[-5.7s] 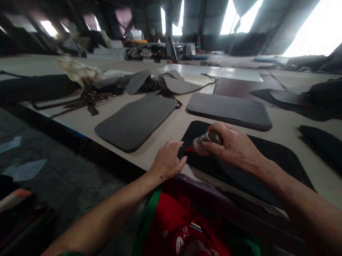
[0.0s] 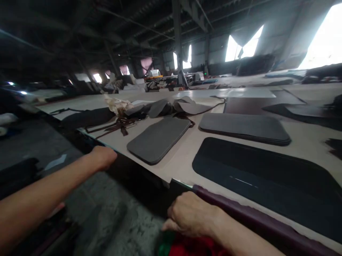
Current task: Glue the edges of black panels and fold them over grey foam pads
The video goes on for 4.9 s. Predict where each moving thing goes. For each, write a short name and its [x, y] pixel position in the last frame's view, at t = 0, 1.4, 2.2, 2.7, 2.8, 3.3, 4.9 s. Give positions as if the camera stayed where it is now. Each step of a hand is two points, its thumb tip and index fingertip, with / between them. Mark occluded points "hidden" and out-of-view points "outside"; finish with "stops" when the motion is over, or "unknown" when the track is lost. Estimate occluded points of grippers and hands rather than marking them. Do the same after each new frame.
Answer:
grey foam pad: [160, 137] [160, 137] [161, 134] [158, 125] [159, 128] [159, 149] [245, 159]
left hand: [126, 161]/[118, 159] [156, 163]/[157, 157] [148, 148]/[147, 150] [131, 147]/[131, 147] [131, 149]/[132, 150] [135, 161]/[127, 160] [207, 150]/[202, 150]

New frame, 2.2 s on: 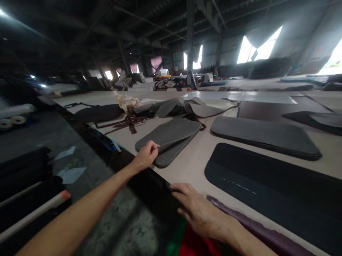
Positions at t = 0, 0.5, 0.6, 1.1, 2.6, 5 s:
grey foam pad: [172, 135] [170, 126] [171, 129] [168, 151] [266, 171] [273, 188]
left hand: [158, 149]/[157, 151] [141, 147]/[141, 147] [141, 150]/[141, 150] [144, 162]/[135, 160] [223, 157]/[216, 156] [211, 158]/[207, 153]
right hand: [181, 209]/[170, 202] [198, 144]/[197, 145] [202, 134]/[200, 138] [206, 136]/[208, 131] outside outside

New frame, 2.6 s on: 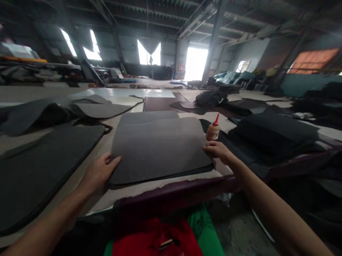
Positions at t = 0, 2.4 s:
grey foam pad: [160, 149] [168, 158]
left hand: [123, 157]/[120, 159] [117, 163]/[113, 159]

